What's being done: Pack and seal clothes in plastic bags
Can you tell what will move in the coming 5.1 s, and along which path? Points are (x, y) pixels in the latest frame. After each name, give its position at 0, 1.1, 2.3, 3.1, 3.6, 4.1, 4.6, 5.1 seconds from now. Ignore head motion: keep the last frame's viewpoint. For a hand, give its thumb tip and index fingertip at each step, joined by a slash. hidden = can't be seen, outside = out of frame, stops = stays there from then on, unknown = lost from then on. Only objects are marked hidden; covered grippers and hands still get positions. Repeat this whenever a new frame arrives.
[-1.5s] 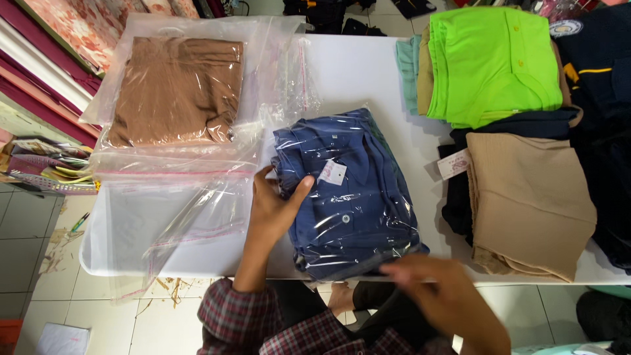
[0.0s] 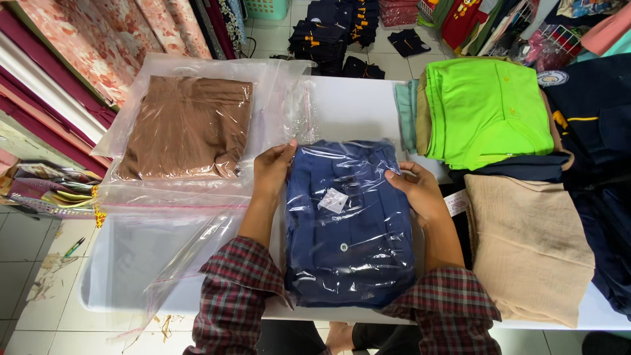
left hand: (300, 139)/(295, 146) (316, 169)/(273, 149) (329, 179)/(321, 159) (327, 179)/(322, 155) (193, 276)/(167, 256) (174, 266)/(171, 270) (180, 262)/(185, 260) (177, 255)/(176, 248)
right hand: (388, 173)/(395, 168) (360, 183)/(356, 159) (351, 185)/(352, 165) (357, 185)/(354, 163) (366, 174)/(362, 161) (342, 185)/(338, 174) (203, 278)/(192, 267) (197, 283)/(182, 268)

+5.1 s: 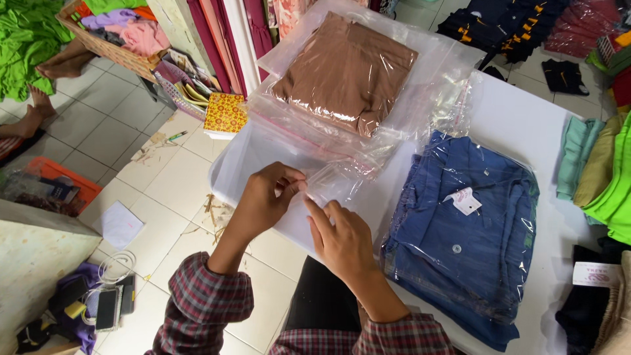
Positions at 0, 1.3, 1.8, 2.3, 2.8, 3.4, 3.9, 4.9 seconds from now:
blue garment in clear plastic bag: (463, 232) (463, 232) (463, 232) (463, 232) (463, 232) (445, 224) (442, 224) (451, 225)
empty clear plastic bag: (333, 185) (309, 193) (269, 190) (326, 161) (267, 175) (285, 180) (286, 191) (293, 177)
left hand: (303, 183)/(304, 177) (274, 182)/(284, 182) (120, 165)/(124, 173) (236, 61)/(269, 73) (197, 139)/(187, 139) (240, 178)/(245, 179) (261, 181)/(257, 195) (468, 177)/(417, 144)
right hand: (310, 217)/(304, 198) (338, 146)/(332, 147) (369, 173)/(328, 153) (429, 160)/(421, 169) (486, 163)/(502, 129) (531, 199)/(543, 198) (523, 199)/(529, 197) (504, 206)/(530, 190)

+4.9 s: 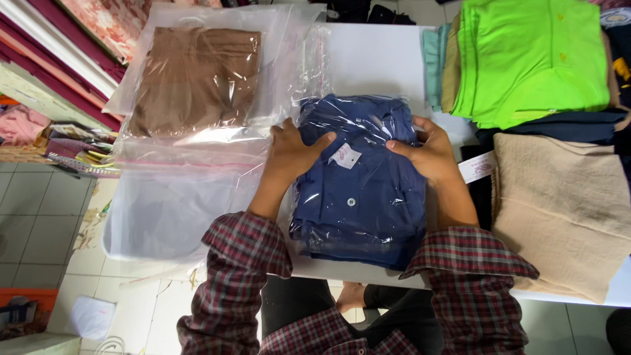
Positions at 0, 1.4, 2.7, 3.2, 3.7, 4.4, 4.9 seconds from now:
left hand: (334, 136)/(288, 124) (323, 131)/(314, 109) (324, 124)/(298, 100) (276, 232)/(297, 214) (301, 199)/(312, 196) (291, 231)/(298, 229) (330, 266)/(333, 263)
right hand: (386, 145)/(406, 118) (412, 149)/(417, 124) (408, 118)/(438, 100) (423, 237)/(409, 229) (432, 190)/(423, 189) (432, 228)/(448, 256) (401, 257)/(403, 250)

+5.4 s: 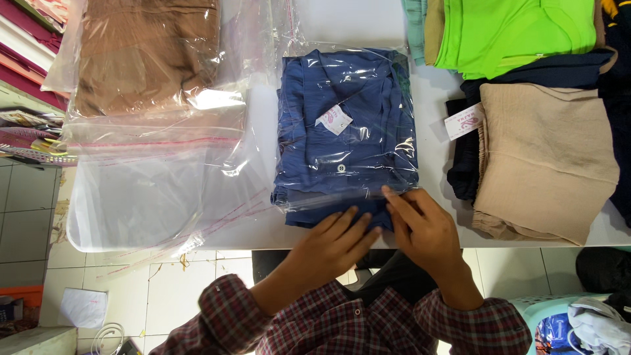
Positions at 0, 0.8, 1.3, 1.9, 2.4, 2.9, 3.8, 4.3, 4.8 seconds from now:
blue garment in clear plastic bag: (345, 138) (343, 135) (343, 132) (342, 125) (343, 118) (340, 121) (350, 131) stops
left hand: (364, 244)/(376, 230) (356, 188)/(359, 192) (372, 212)/(394, 189) (352, 172)/(356, 181) (355, 164)/(347, 167) (344, 166)/(347, 173) (328, 225)/(351, 220) (303, 196)/(307, 187) (286, 185)/(287, 182)
right hand: (390, 205)/(385, 194) (399, 188)/(401, 189) (394, 195)/(397, 169) (407, 176)/(401, 172) (391, 173)/(425, 153) (399, 182)/(409, 162) (407, 224)/(399, 193) (380, 219)/(386, 221) (401, 210)/(395, 211)

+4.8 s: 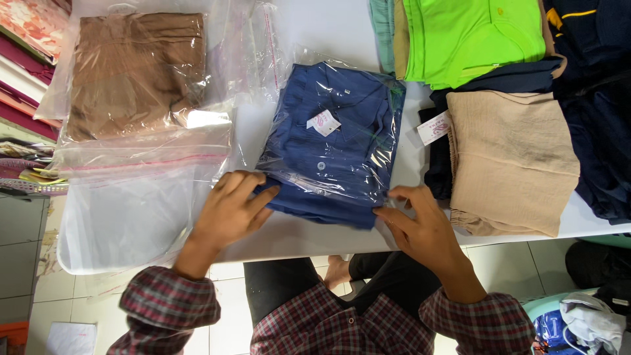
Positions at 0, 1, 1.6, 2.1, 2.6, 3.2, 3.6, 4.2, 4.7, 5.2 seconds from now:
blue garment in clear plastic bag: (332, 144) (329, 155) (329, 159) (343, 96) (327, 84) (326, 95) (325, 94) (328, 125) (330, 100) (322, 121)
left hand: (273, 194)/(274, 192) (263, 165)/(270, 157) (254, 166)/(269, 166) (247, 89)/(241, 101) (226, 33)/(240, 54) (240, 36)/(257, 52) (258, 87)/(241, 77) (250, 57)/(243, 62) (224, 69)/(219, 58) (207, 57)/(196, 47)
right hand: (384, 212)/(378, 213) (388, 200)/(385, 194) (395, 191)/(389, 189) (448, 52)/(438, 59) (416, 43)/(407, 41) (387, 69)/(397, 73) (413, 58)/(410, 47) (427, 49)/(421, 56) (456, 46)/(467, 47) (447, 32)/(446, 37)

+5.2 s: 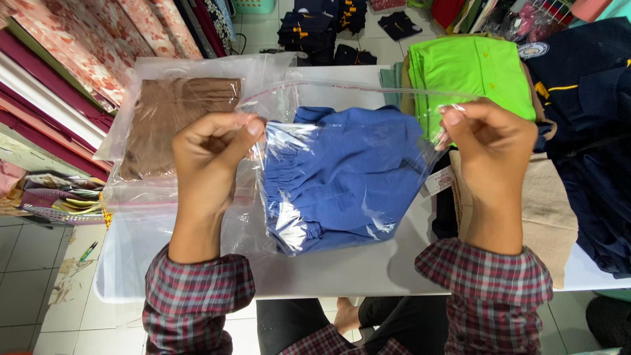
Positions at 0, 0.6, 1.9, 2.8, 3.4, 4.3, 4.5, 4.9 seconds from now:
blue garment in clear plastic bag: (345, 176) (335, 178) (350, 187) (342, 208) (344, 205) (344, 213) (346, 210) (351, 204)
left hand: (259, 126)/(252, 119) (280, 115)/(285, 112) (344, 245)/(334, 204) (317, 192)/(309, 162) (355, 258)/(360, 254) (368, 259)/(370, 259) (366, 264)/(377, 256) (380, 263)/(382, 261)
right hand: (446, 111)/(445, 114) (389, 115)/(386, 116) (358, 214)/(367, 182) (366, 267)/(371, 250) (361, 284)/(358, 260) (345, 208)/(360, 186) (340, 199)/(364, 175) (335, 182)/(366, 157)

